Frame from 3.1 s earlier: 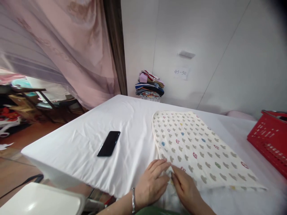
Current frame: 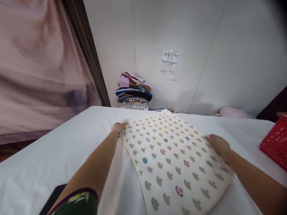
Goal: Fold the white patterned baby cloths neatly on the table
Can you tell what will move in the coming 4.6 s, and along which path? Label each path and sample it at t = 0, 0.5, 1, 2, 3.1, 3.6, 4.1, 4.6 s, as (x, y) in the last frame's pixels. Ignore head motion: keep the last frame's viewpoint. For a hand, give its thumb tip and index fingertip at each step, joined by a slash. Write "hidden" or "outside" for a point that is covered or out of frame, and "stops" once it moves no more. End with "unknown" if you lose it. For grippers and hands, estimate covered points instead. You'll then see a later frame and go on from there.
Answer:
white mushroom-patterned baby cloth: (173, 152) (177, 162) (179, 162) (176, 174) (178, 169) (179, 166) (177, 162) (174, 161)
left hand: (128, 123)/(124, 126) (131, 154)/(133, 157) outside/(162, 207) outside (142, 197)/(141, 194) (137, 166)/(135, 167) (137, 162)/(138, 166) (134, 165)/(135, 169)

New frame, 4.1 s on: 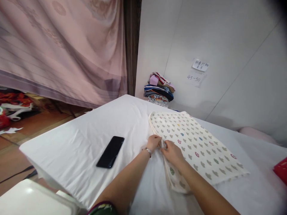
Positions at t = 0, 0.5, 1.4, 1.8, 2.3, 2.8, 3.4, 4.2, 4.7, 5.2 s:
white mushroom-patterned baby cloth: (192, 145) (189, 144) (189, 144) (189, 144) (189, 142) (186, 144) (184, 144) (188, 141) (187, 142) (184, 140)
left hand: (161, 138)/(161, 141) (158, 140)/(158, 143) (160, 139)/(158, 142) (160, 139)/(158, 141) (159, 140)/(158, 143) (159, 141)/(158, 143) (158, 140)/(158, 142) (166, 142)/(161, 147) (166, 143)/(162, 148) (163, 144)/(160, 149)
right hand: (163, 148)/(164, 145) (165, 143)/(164, 143) (161, 143)/(162, 143) (163, 146)/(162, 140) (170, 139)/(168, 135) (179, 134)/(179, 130) (213, 143)/(214, 140) (165, 154)/(168, 155) (169, 154)/(168, 156) (191, 148)/(189, 142)

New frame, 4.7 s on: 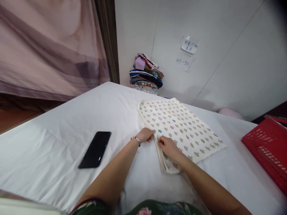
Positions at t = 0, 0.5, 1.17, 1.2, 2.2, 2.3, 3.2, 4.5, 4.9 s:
white mushroom-patterned baby cloth: (177, 128) (174, 127) (173, 131) (173, 131) (179, 130) (179, 128) (179, 128) (183, 130) (182, 130)
left hand: (156, 132)/(153, 137) (153, 133)/(151, 138) (152, 134)/(151, 137) (152, 134)/(151, 137) (152, 136)/(152, 139) (153, 136)/(152, 139) (152, 133)/(152, 134) (159, 138)/(158, 136) (159, 139)/(159, 140)
right hand: (160, 142)/(159, 144) (181, 134)/(178, 128) (200, 124)/(201, 122) (199, 123)/(200, 121) (180, 116)/(180, 113) (174, 123)/(172, 121) (162, 136)/(159, 134) stops

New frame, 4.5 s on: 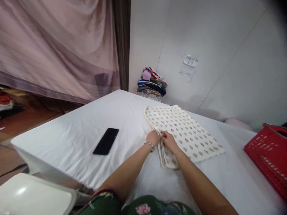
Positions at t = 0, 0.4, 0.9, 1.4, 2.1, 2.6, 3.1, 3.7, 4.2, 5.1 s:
right hand: (162, 138)/(159, 133) (161, 137)/(159, 133) (158, 138)/(157, 138) (161, 143)/(159, 137) (167, 167)/(165, 155) (169, 166)/(164, 163) (173, 162)/(167, 152) (164, 158)/(162, 157) (163, 156)/(161, 158) (166, 164)/(165, 160)

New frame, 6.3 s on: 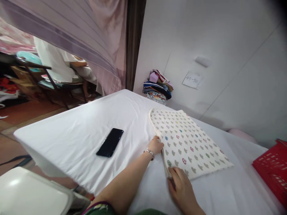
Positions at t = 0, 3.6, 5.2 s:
white mushroom-patterned baby cloth: (185, 142) (176, 155) (179, 155)
left hand: (163, 146)/(160, 139) (137, 129)/(133, 130) (136, 132)/(134, 129)

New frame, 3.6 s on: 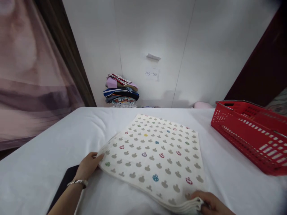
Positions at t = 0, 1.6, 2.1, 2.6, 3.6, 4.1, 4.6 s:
white mushroom-patterned baby cloth: (157, 154) (158, 154) (157, 155) (169, 153) (177, 156) (175, 156) (180, 160)
left hand: (104, 154)/(100, 157) (103, 158)/(101, 155) (108, 150)/(107, 151) (175, 178)/(179, 173) (206, 208)/(208, 206) outside/(204, 210) (176, 160)/(172, 151)

